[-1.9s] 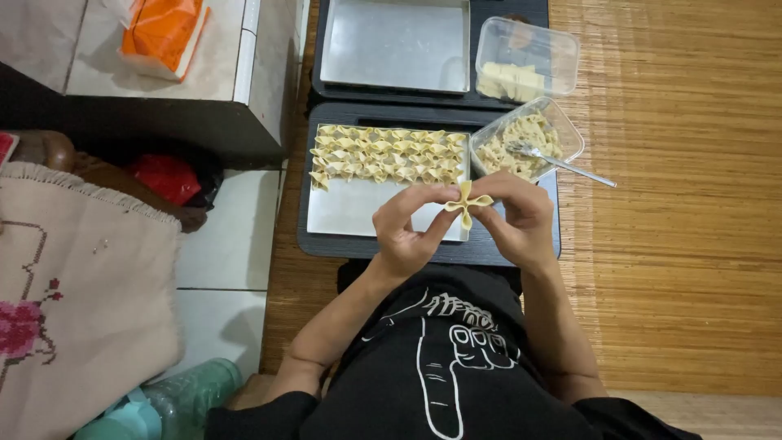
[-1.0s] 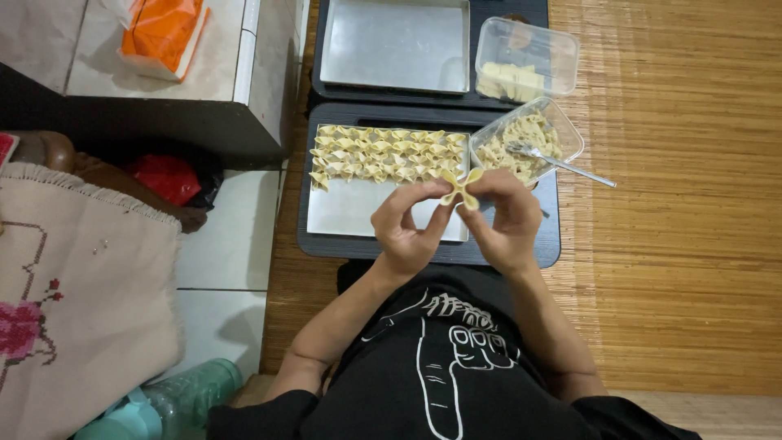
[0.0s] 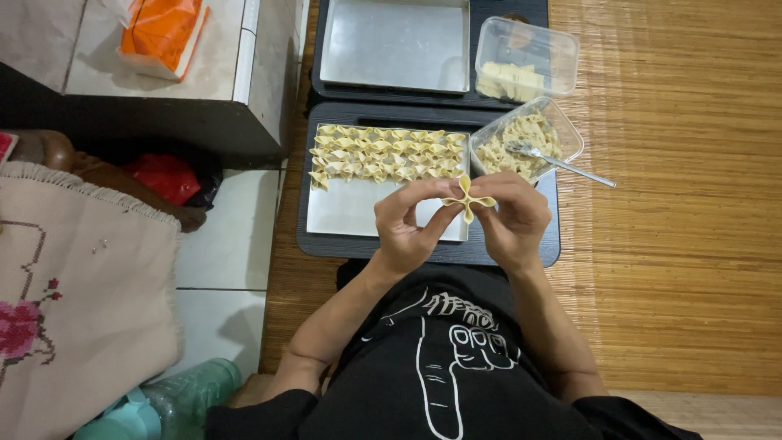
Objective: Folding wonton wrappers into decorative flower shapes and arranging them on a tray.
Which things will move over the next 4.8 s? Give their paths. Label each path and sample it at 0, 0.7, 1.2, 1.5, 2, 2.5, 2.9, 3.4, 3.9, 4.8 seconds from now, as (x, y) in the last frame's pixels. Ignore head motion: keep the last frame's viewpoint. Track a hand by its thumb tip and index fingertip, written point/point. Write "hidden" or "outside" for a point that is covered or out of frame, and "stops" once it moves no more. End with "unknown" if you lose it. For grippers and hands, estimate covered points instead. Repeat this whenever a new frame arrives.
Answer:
flower-shaped yellow wonton: (467, 200) (471, 187) (470, 195) (474, 192) (478, 185) (480, 195) (481, 196) (463, 180) (479, 188) (472, 189)
left hand: (470, 204)/(454, 183) (463, 201)/(440, 177) (471, 194)/(453, 178) (475, 191)/(455, 167) (468, 190)/(452, 175) (479, 196)/(461, 169) (478, 196)/(456, 163) (458, 180)/(433, 161) (474, 192)/(460, 164) (471, 188)/(448, 164)
right hand: (468, 200)/(470, 192) (467, 190)/(474, 184) (473, 199)/(476, 189) (477, 193)/(478, 185) (470, 193)/(486, 183) (480, 193)/(484, 182) (482, 194)/(484, 185) (469, 199)/(492, 167) (482, 192)/(488, 180) (475, 189)/(479, 173)

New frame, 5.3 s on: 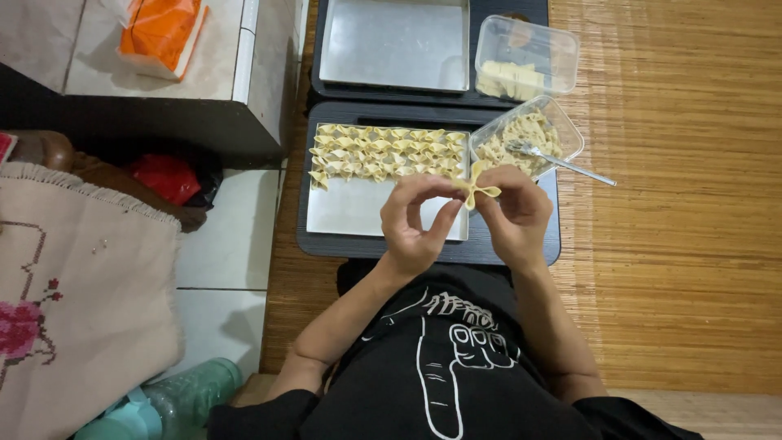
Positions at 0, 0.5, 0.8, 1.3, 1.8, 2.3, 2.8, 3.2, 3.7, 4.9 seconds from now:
left hand: (463, 198)/(444, 177) (469, 205)/(449, 175) (469, 201)/(446, 176) (477, 187)/(449, 167) (476, 199)/(437, 162) (463, 195)/(425, 170) (472, 203)/(435, 170) (477, 197)/(454, 169) (471, 191)/(446, 171) (471, 195)/(452, 174)
right hand: (472, 194)/(480, 187) (468, 202)/(471, 192) (470, 199)/(473, 187) (477, 189)/(488, 180) (479, 197)/(483, 185) (467, 196)/(474, 184) (475, 194)/(483, 186) (480, 192)/(482, 183) (480, 186)/(488, 170) (478, 192)/(479, 185)

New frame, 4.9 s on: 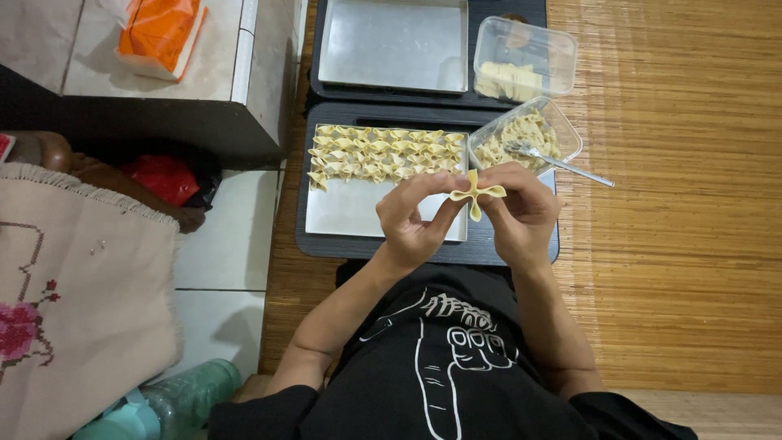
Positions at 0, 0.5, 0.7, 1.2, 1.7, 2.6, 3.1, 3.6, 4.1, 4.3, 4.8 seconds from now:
right hand: (476, 191)/(477, 184) (463, 197)/(483, 181) (485, 184)/(491, 176) (481, 191)/(483, 183) (467, 196)/(489, 178) (479, 197)/(482, 188) (471, 193)/(485, 172) (485, 187)/(491, 180) (477, 196)/(480, 185) stops

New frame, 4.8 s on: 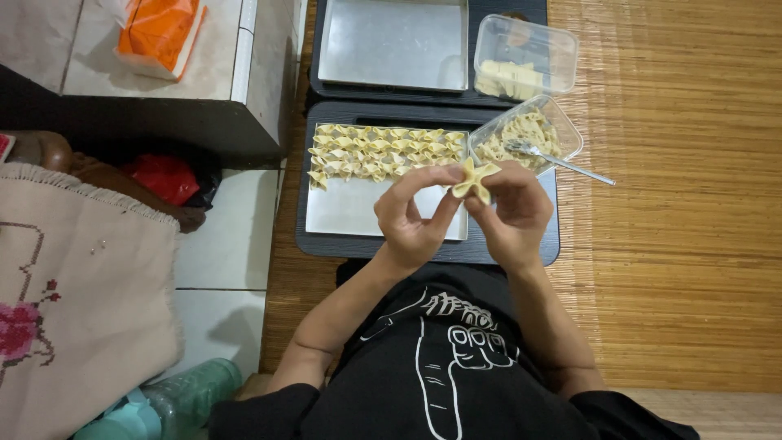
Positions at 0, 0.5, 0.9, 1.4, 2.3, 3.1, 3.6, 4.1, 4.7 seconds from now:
flower-shaped yellow wonton: (474, 180) (476, 190) (476, 194) (459, 160) (470, 158) (435, 170) (420, 193) (415, 196) (438, 174)
left hand: (470, 185)/(450, 169) (476, 191)/(458, 171) (474, 193)/(450, 164) (450, 168)/(416, 130) (458, 176)/(430, 136) (432, 184)/(409, 145) (414, 197)/(403, 172) (413, 201)/(400, 174) (435, 181)/(418, 162)
right hand: (463, 195)/(482, 181) (475, 194)/(485, 178) (476, 194)/(480, 184) (462, 183)/(481, 157) (466, 176)/(480, 163) (621, 254)/(618, 299) unknown

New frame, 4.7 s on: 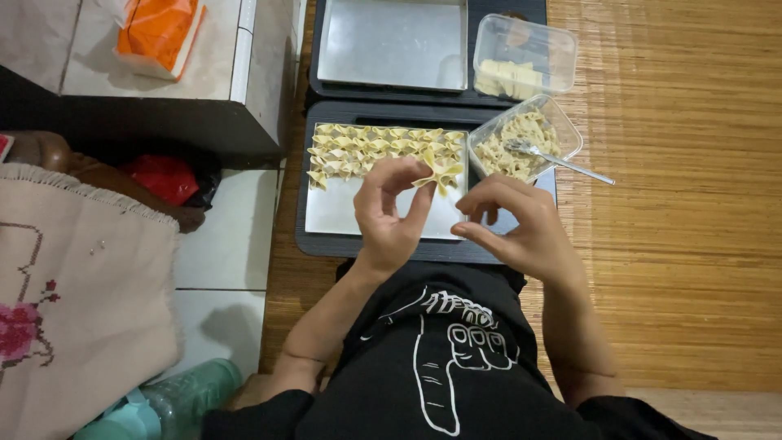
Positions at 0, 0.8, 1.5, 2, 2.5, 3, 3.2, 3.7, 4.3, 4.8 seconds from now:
flower-shaped yellow wonton: (437, 174) (467, 183) (325, 181) (336, 191) (369, 206) (350, 186) (343, 187) (328, 180) stops
left hand: (435, 181)/(418, 161) (463, 187)/(447, 151) (325, 186)/(302, 171) (337, 198)/(321, 180) (366, 212)/(360, 192) (328, 202)/(317, 184) (324, 195)/(311, 180) (330, 193)/(312, 175) (331, 193)/(318, 182) (335, 190)/(306, 170)
right hand: (453, 222)/(459, 209) (467, 188)/(472, 181) (456, 202)/(455, 191) (440, 216)/(439, 205) (388, 204)/(380, 193) (357, 188)/(358, 183) (349, 185)/(350, 179) (340, 178)/(339, 173) (344, 183)/(342, 170) (372, 188)/(372, 181)

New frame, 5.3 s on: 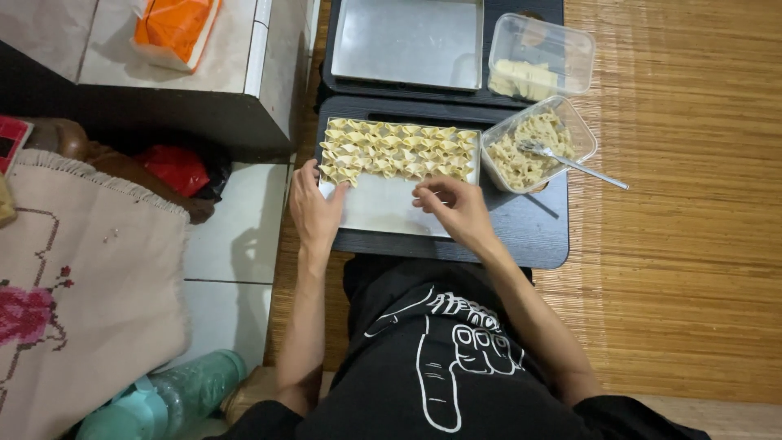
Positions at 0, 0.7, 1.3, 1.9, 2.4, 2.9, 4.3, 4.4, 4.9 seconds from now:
clear plastic container of wonton wrappers: (540, 57) (540, 57) (540, 57) (536, 61) (536, 59) (561, 31) (445, 230) (441, 229) (432, 215)
left hand: (347, 184)/(315, 161) (340, 180)/(315, 160) (358, 177)/(314, 152) (356, 178)/(314, 153) (334, 185)/(311, 157) (337, 183)/(312, 156) (331, 183)/(319, 162) (331, 182)/(316, 160) (414, 273)/(392, 179)
right hand: (419, 192)/(417, 185) (507, 161)/(502, 158) (580, 55)/(595, 29) (534, 100)/(553, 27) (538, 98)/(548, 26) (563, 74)/outside (467, 273)/(452, 197) (461, 271)/(447, 198) (437, 260)/(443, 185)

